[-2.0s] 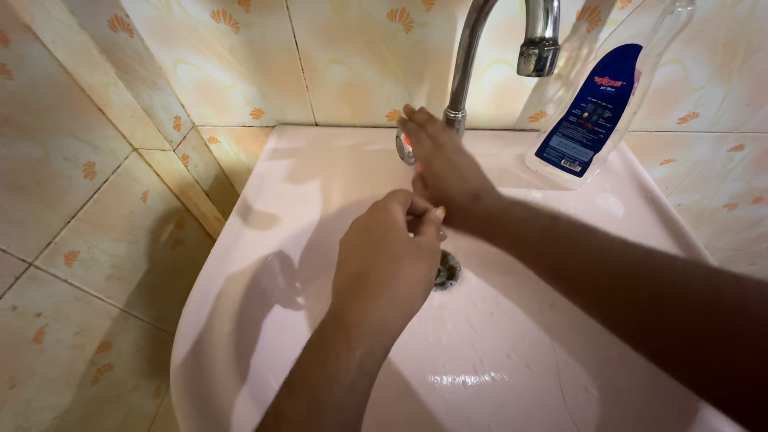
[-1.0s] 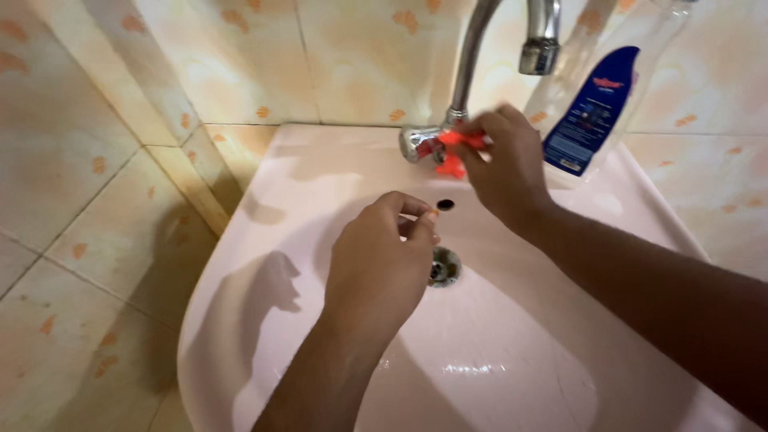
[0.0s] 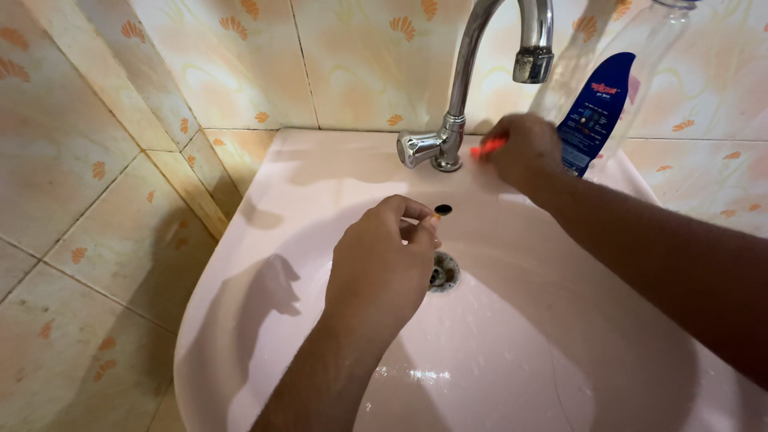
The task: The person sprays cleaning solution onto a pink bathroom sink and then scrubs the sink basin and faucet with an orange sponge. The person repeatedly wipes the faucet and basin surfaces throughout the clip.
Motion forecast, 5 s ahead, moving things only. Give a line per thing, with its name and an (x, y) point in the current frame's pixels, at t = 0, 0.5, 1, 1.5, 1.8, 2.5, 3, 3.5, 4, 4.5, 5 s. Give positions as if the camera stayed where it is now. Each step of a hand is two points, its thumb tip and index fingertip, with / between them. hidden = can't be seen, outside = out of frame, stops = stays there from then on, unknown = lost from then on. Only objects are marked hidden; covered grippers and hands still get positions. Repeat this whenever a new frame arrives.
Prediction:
orange scrubbing sponge: (488, 148) (462, 98) (464, 98) (440, 117) (446, 144) (462, 121) (450, 132) (465, 156) (453, 156) (465, 159) (444, 165)
left hand: (435, 220)/(430, 225) (447, 218)/(440, 226) (456, 208)/(448, 220) (462, 205)/(454, 219) (461, 208)/(451, 219) (446, 218)/(440, 225) (446, 220)/(435, 230) (441, 221)/(430, 230) (439, 221)/(430, 232) (437, 223)/(429, 234) (437, 228)/(432, 238)
right hand: (477, 157)/(488, 141) (463, 120)/(453, 101) (459, 117)/(460, 100) (438, 123)/(449, 109) (438, 138)/(441, 142) (461, 145)/(441, 122) (458, 147)/(429, 127) (458, 165)/(467, 151) (455, 162)/(466, 148) (461, 162)/(467, 154) (441, 165)/(447, 155)

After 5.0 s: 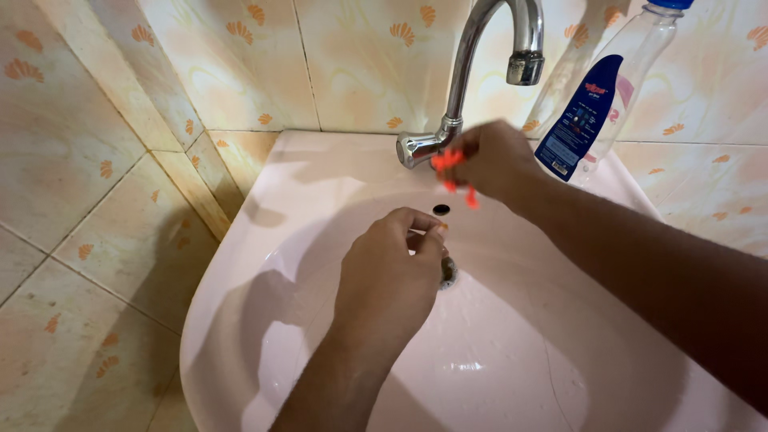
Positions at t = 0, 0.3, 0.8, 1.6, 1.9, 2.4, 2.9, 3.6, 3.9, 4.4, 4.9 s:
orange scrubbing sponge: (451, 169) (416, 143) (410, 130) (441, 163) (413, 142) (408, 146) (395, 148) (404, 149) (412, 139) (431, 149) (427, 129)
left hand: (444, 226)/(438, 236) (445, 230)/(439, 242) (423, 213)/(420, 212) (432, 150)/(435, 144) (412, 133)/(400, 128) (406, 141)/(405, 155) (395, 130)/(401, 153) (407, 139)/(413, 145) (415, 136)/(409, 149) (440, 120)/(446, 125) (428, 130)/(423, 127)
right hand: (448, 169)/(454, 160) (433, 149)/(412, 129) (407, 143)/(399, 132) (469, 156)/(465, 152) (491, 205)/(500, 187) (493, 212)/(500, 174) (492, 220)/(499, 170) stops

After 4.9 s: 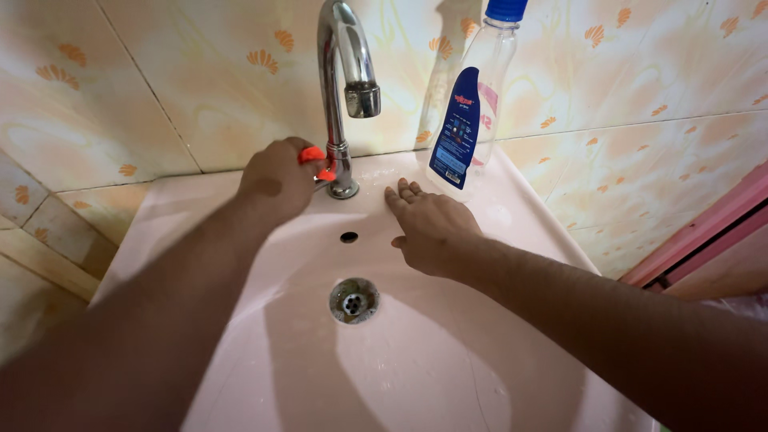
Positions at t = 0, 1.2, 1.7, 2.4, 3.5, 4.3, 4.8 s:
orange scrubbing sponge: (316, 161) (295, 187) (310, 163) (296, 198) (305, 167) (302, 177) (300, 170)
left hand: (315, 162)/(311, 159) (287, 158)/(294, 185) (312, 175)/(299, 158) (271, 179)/(288, 177) (277, 169)/(298, 178) (294, 186)/(298, 187) (309, 195)/(294, 193)
right hand: (400, 242)/(394, 187) (398, 246)/(396, 185) (400, 250)/(398, 188) (396, 251)/(395, 189) (322, 162)/(299, 146) (322, 183)/(297, 169) (309, 163)/(287, 159)

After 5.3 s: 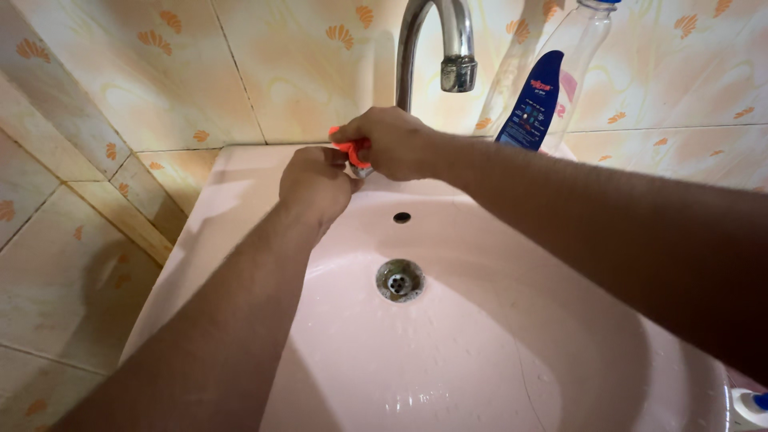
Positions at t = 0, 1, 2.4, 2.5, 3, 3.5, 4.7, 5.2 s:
orange scrubbing sponge: (352, 148) (344, 151) (335, 153) (334, 153) (334, 153) (400, 136) (394, 180) (401, 159)
left hand: (359, 177)/(351, 164) (347, 166)/(346, 175) (337, 144)/(318, 146) (330, 162)/(314, 160) (324, 174)/(322, 164) (360, 159)/(349, 155) (363, 164)/(350, 145) (374, 167)/(355, 151)
right hand: (362, 148)/(337, 137) (348, 149)/(336, 147) (344, 175)/(359, 168) (340, 170)/(362, 170) (357, 175)/(336, 155) (404, 131)/(410, 124) (404, 179)/(408, 167) (408, 159)/(417, 148)

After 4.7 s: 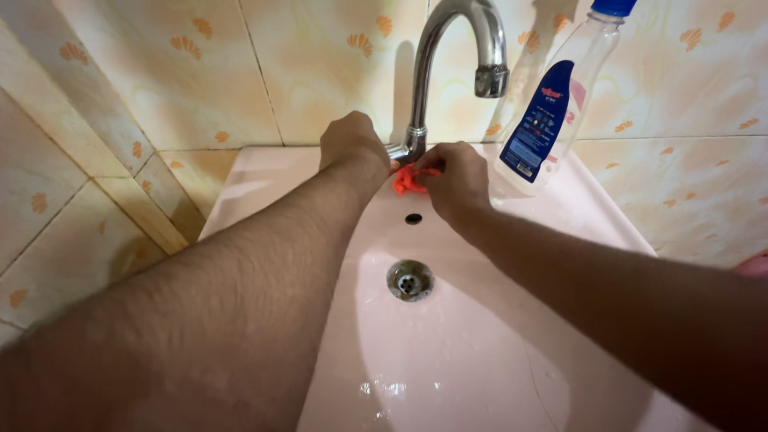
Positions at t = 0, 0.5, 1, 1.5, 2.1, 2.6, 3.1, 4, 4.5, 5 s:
orange scrubbing sponge: (412, 179) (418, 159) (429, 162) (404, 112) (415, 129) (383, 136) (384, 146) (366, 136) (358, 150) (393, 178)
left hand: (382, 163)/(368, 145) (393, 165)/(374, 150) (393, 166)/(372, 151) (388, 161)/(375, 149) (384, 161)/(373, 148) (356, 129)/(367, 129) (364, 136)/(368, 144) (371, 187)/(360, 179) (356, 143)/(359, 144) (380, 142)/(375, 147)
right hand: (421, 178)/(425, 166) (425, 159)/(434, 148) (434, 155)/(415, 139) (427, 112)/(401, 105) (421, 125)/(433, 114) (391, 141)/(388, 132) (389, 150)/(379, 147) (380, 137)/(369, 133) (370, 161)/(359, 154) (397, 154)/(384, 149)

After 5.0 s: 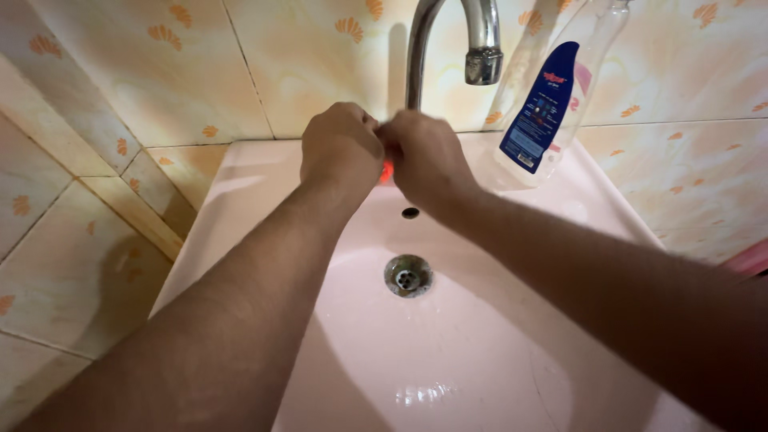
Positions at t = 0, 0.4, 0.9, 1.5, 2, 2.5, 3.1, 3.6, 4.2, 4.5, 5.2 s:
orange scrubbing sponge: (386, 172) (381, 153) (375, 131) (389, 138) (367, 132) (361, 137) (365, 142) (389, 155) (397, 202) (392, 161) (378, 137)
left hand: (372, 134)/(367, 139) (381, 156)/(376, 131) (365, 119)/(352, 118) (364, 133)/(359, 141) (364, 156)/(354, 136) (365, 129)/(370, 150) (374, 125)/(384, 139) (393, 139)/(395, 138) (396, 166)/(393, 171) (364, 137)/(386, 143) (356, 129)/(347, 119)
right hand: (390, 147)/(377, 140) (379, 168)/(379, 163) (390, 126)/(388, 115) (422, 199)/(425, 162) (422, 196)/(429, 157) (427, 197)/(431, 157) (422, 202)/(428, 156) (426, 210)/(428, 156) (405, 162)/(401, 143) (396, 157)/(392, 131) (381, 146)/(383, 124)

